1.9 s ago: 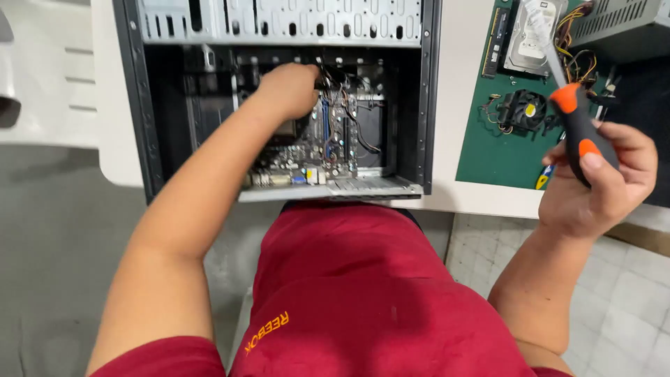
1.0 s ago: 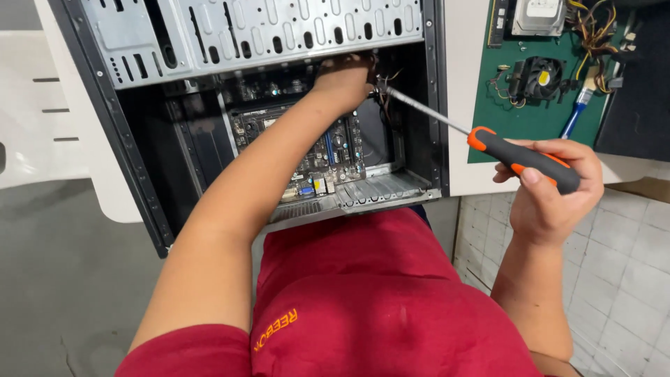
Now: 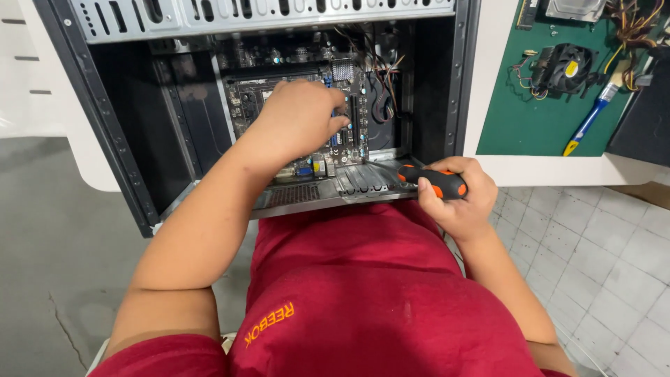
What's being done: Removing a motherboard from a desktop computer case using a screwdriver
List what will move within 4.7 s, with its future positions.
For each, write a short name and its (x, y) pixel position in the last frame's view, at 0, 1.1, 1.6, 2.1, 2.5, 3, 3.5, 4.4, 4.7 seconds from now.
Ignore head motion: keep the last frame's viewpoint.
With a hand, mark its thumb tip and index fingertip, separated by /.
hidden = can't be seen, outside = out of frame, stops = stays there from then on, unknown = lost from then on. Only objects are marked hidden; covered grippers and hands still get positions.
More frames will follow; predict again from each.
black and orange screwdriver: (419, 178) (415, 176) (404, 179) (407, 173) (410, 169) (398, 165) (403, 176) (408, 169) (407, 171)
left hand: (339, 117)/(337, 112) (374, 135)/(373, 127) (386, 179)/(398, 176) (402, 195)/(407, 177) (404, 186)/(410, 169) (393, 182)/(406, 172) (387, 185)/(407, 183) (395, 183)/(408, 160) (392, 179)/(409, 161)
right hand: (422, 175)/(438, 168) (416, 175)/(432, 167) (423, 200)/(407, 206) (400, 205)/(402, 172) (407, 188)/(429, 151) (410, 194)/(401, 176) (395, 192)/(409, 166) (407, 178)/(414, 155) (403, 177)/(416, 153)

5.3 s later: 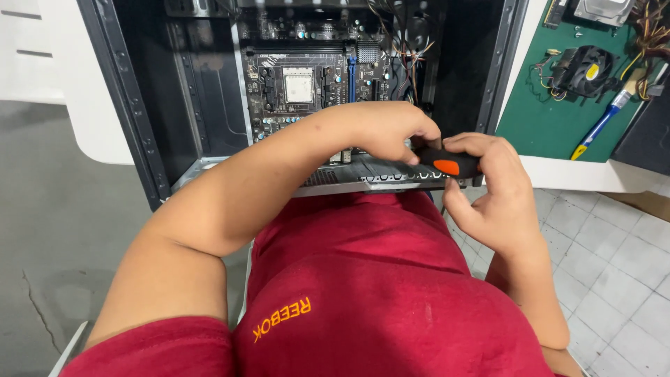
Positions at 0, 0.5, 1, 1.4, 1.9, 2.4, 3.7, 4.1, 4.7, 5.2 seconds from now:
black and orange screwdriver: (437, 160) (443, 159) (522, 168) (532, 165) (446, 176) (440, 172) (428, 162) (425, 162) (413, 166) (407, 172)
left hand: (419, 165)/(432, 155) (431, 171)/(434, 143) (446, 98)/(420, 124) (450, 97)/(413, 129) (412, 158)/(434, 165) (403, 171)/(429, 170) (400, 165)/(412, 161) (396, 170)/(406, 162) (399, 172)/(411, 168) (390, 183)/(400, 160)
right hand: (448, 174)/(449, 149) (449, 162)/(464, 142) (563, 188)/(612, 175) (578, 195)/(628, 185) (462, 187)/(487, 174) (457, 176)/(481, 168) (441, 164)/(459, 157) (434, 168)/(450, 161) (426, 178)/(417, 180) (410, 185)/(404, 172)

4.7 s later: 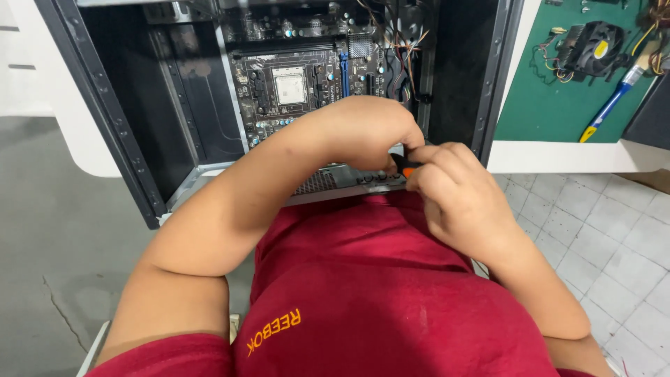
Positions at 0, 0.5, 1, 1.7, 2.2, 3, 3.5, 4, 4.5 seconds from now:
black and orange screwdriver: (404, 165) (398, 172) (406, 163) (414, 165) (412, 161) (409, 161) (409, 154) stops
left hand: (391, 172)/(404, 166) (383, 182)/(391, 159) (384, 179)/(401, 146) (389, 169)/(410, 148) (389, 164)/(405, 143) (381, 167)/(397, 152) (382, 163)/(396, 143) stops
right hand: (418, 178)/(408, 180) (401, 188)/(394, 174) (411, 176)/(414, 153) (423, 177)/(424, 160) (419, 176)/(419, 157) (406, 181)/(413, 146) (411, 169)/(421, 141) (418, 166)/(432, 143) (414, 161)/(427, 140)

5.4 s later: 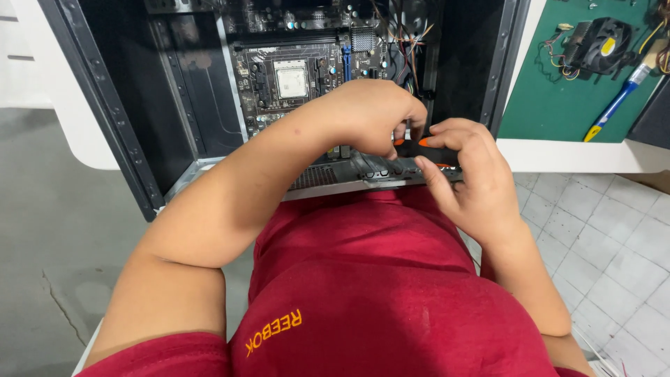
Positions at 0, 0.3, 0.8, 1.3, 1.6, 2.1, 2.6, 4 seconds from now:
black and orange screwdriver: (415, 150) (417, 153) (410, 153) (414, 155) (408, 157) (436, 152) (526, 152) (269, 122)
left hand: (389, 155)/(411, 139) (396, 169)/(400, 141) (391, 149)/(409, 147) (386, 170)/(401, 151) (385, 171)/(403, 142) (420, 187)/(413, 150) (431, 88)/(388, 145) (263, 134)/(264, 128)
right hand: (420, 159)/(434, 141) (409, 170)/(437, 141) (426, 172)/(421, 159) (401, 170)/(435, 136) (404, 174)/(409, 146) (434, 155)/(463, 130) (585, 174)/(628, 158) (261, 128)/(263, 104)

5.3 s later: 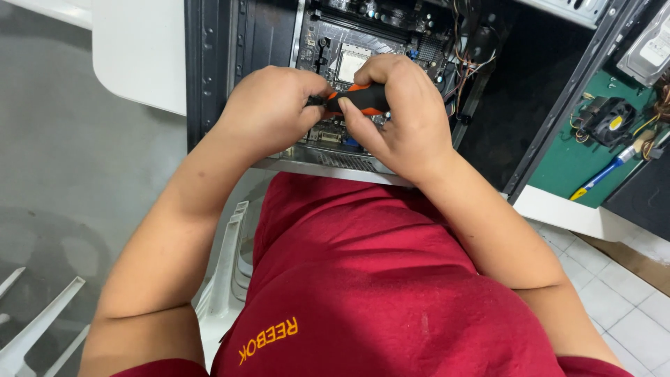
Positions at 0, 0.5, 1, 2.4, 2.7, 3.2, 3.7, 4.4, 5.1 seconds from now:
black and orange screwdriver: (343, 101) (340, 101) (309, 124) (318, 117) (315, 117) (318, 122) (318, 115) stops
left hand: (323, 109)/(320, 106) (311, 106)/(322, 101) (314, 137)/(295, 141) (325, 129)/(333, 108) (320, 135)/(315, 113) (312, 133)/(304, 122) (320, 132)/(304, 104) (321, 129)/(312, 106) (318, 129)/(306, 109)
right hand: (345, 102)/(363, 82) (343, 103)/(361, 84) (346, 138)/(326, 157) (309, 147)/(306, 102) (316, 142)/(314, 97) (363, 135)/(311, 122) (310, 140)/(317, 97) (307, 126)/(331, 89) (310, 135)/(308, 110)

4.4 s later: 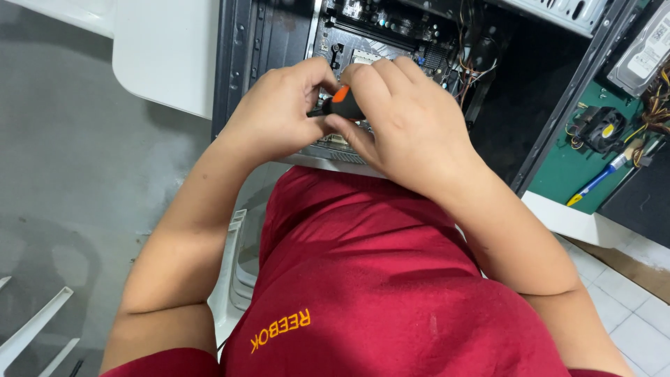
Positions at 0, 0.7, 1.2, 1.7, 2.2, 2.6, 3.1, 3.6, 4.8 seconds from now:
black and orange screwdriver: (335, 105) (335, 108) (349, 107) (345, 102) (342, 117) (320, 111) (324, 108) (334, 102) (530, 137)
left hand: (339, 124)/(330, 102) (335, 124)/(324, 105) (360, 124)/(354, 111) (347, 115)/(343, 117) (338, 125)/(326, 107) (333, 119)/(320, 125) (348, 122)/(323, 113) (329, 117)/(327, 109) (316, 17)/(361, 73)
right hand: (329, 118)/(354, 82) (334, 124)/(335, 99) (350, 123)/(361, 93) (348, 116)/(355, 87) (353, 123)/(344, 108) (336, 138)/(339, 121) (368, 119)/(338, 121) (330, 117)/(336, 82) (599, 193)/outside

